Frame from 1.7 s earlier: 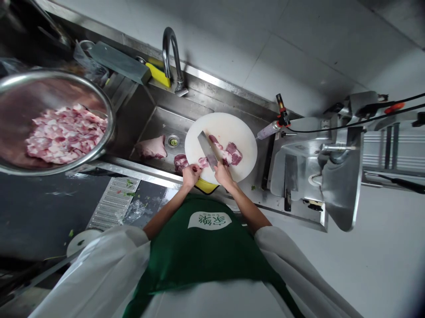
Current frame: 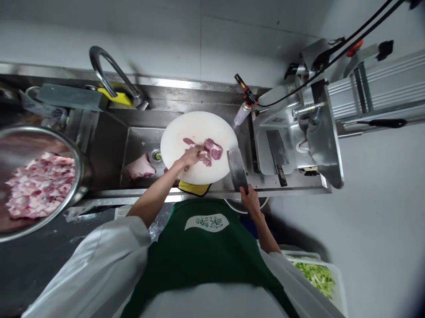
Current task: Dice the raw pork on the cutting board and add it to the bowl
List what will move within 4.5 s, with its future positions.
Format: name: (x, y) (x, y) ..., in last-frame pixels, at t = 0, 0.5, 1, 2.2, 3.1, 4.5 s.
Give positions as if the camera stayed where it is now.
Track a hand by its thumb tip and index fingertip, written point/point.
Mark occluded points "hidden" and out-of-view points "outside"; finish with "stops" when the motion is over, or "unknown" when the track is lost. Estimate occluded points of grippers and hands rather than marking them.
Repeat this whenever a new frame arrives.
steel cleaver: (238, 171) (197, 164) (176, 130) (182, 158) hidden (198, 149)
fatty pork strip: (201, 152) (183, 145) (181, 166) (181, 169) (186, 168) (181, 174)
left hand: (206, 157)/(203, 154) (186, 149)/(181, 147) (177, 173)/(176, 173) (177, 175)/(177, 176) (182, 173)/(184, 173) (177, 178)/(176, 176)
right hand: (242, 188)/(242, 187) (208, 176)/(208, 175) (190, 158)/(192, 154) (195, 171)/(195, 170) unknown

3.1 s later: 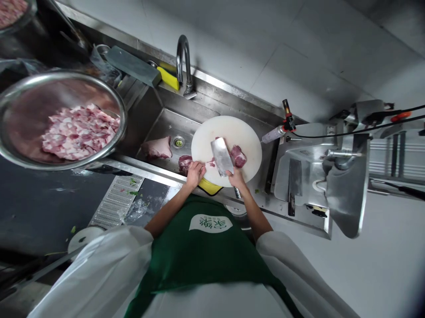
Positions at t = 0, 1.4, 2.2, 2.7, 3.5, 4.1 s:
steel cleaver: hidden (231, 152) (235, 161) (222, 175) (239, 173) (231, 163)
lean pork strip: (220, 141) (220, 141) (220, 141) (220, 141) (218, 134) (207, 160)
left hand: (204, 167)/(206, 168) (200, 171)/(200, 169) (207, 169)/(208, 168) (196, 138)/(197, 139) (223, 141)/(219, 138) (203, 165)/(199, 167)

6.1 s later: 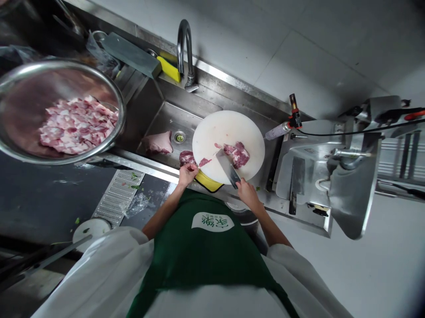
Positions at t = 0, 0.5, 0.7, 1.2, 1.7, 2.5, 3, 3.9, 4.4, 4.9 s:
steel cleaver: (228, 169) (227, 171) (231, 162) (223, 163) (213, 170) (263, 192) (262, 184) (261, 184) (264, 189) (248, 178)
handful of diced pork: (228, 149) (228, 149) (228, 149) (228, 149) (228, 149) (230, 155) (241, 165) (227, 155) (162, 140) (38, 111)
left hand: (200, 169)/(196, 169) (201, 169)/(198, 169) (201, 170)/(198, 169) (202, 169)/(198, 169) (204, 166)/(205, 166) (229, 162)/(232, 162) (241, 169)/(241, 167) (227, 160)/(228, 159) unknown
right hand: (237, 184)/(238, 185) (236, 184)/(236, 185) (238, 181)/(239, 182) (234, 182)/(235, 183) (225, 186)/(225, 186) (260, 208)/(257, 210) (260, 200)/(257, 201) (259, 199)/(257, 203) (257, 201)/(255, 204) (247, 193)/(247, 196)

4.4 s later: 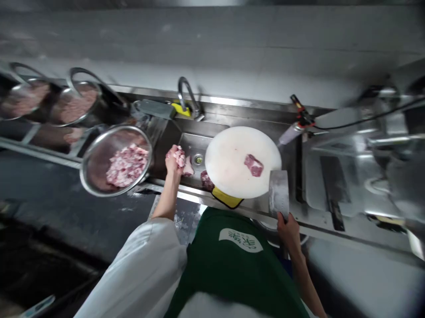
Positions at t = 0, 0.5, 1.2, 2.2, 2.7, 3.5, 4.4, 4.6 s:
steel cleaver: (279, 195) (258, 186) (284, 206) (275, 189) (270, 183) (228, 167) (268, 190) (259, 182)
thick pork chunk: (254, 165) (254, 165) (247, 166) (236, 176) (230, 172) (221, 174) (228, 172) (228, 172)
handful of diced pork: (169, 168) (90, 168) hidden hidden hidden hidden hidden hidden
right hand: (273, 210)/(273, 214) (260, 203)/(262, 206) (279, 223)/(275, 226) (274, 208)/(272, 210) (271, 202)/(270, 203) (238, 183)/(237, 181) (272, 209)/(272, 210) (264, 202)/(265, 202)

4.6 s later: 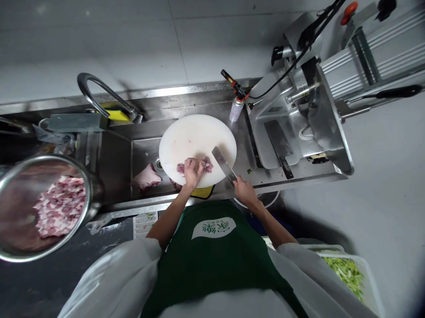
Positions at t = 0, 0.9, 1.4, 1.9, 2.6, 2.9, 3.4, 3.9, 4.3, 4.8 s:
steel cleaver: (225, 166) (200, 157) (220, 143) (209, 164) (190, 154) (191, 155) (229, 145) (222, 133) (204, 127) (221, 140)
thick pork chunk: (196, 166) (188, 171) (189, 170) (185, 168) (185, 168) (188, 171) stops
left hand: (201, 164)/(201, 163) (205, 168)/(208, 169) (200, 174)/(205, 171) (199, 165)/(200, 167) (194, 172)/(195, 171) (205, 169)/(207, 172) (199, 144)/(205, 140) (193, 146)/(191, 144) (186, 152)/(187, 151) (188, 175)/(185, 168)
right hand: (234, 183)/(235, 183) (214, 172)/(214, 171) (227, 157)/(228, 157) (225, 179)/(225, 177) (206, 166)/(207, 164) (203, 165)/(204, 164) (237, 157)/(237, 158) (229, 148)/(229, 149) (212, 142)/(212, 141) (230, 155)/(231, 156)

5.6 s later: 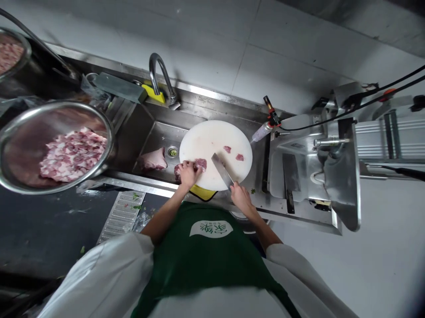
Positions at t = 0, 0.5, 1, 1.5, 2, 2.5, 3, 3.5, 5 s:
steel cleaver: (223, 171) (231, 174) (216, 147) (223, 177) (204, 157) (205, 160) (205, 158) (202, 163) (226, 160)
thick pork chunk: (199, 165) (212, 165) (206, 169) (206, 169) (204, 169) (205, 167) (206, 167) (201, 169) (205, 165)
left hand: (199, 169)/(196, 166) (211, 168)/(210, 163) (197, 167)/(198, 167) (207, 170)/(207, 169) (203, 170)/(204, 170) (205, 171)/(206, 172) (205, 171)/(207, 172) (202, 171)/(203, 172) (206, 165)/(207, 163)
right hand: (233, 188)/(233, 187) (239, 190)/(239, 191) (220, 169)/(221, 166) (229, 192)/(229, 192) (209, 174)/(211, 172) (212, 182)/(212, 178) (213, 177)/(214, 175) (212, 185)/(212, 181) (230, 177)/(232, 178)

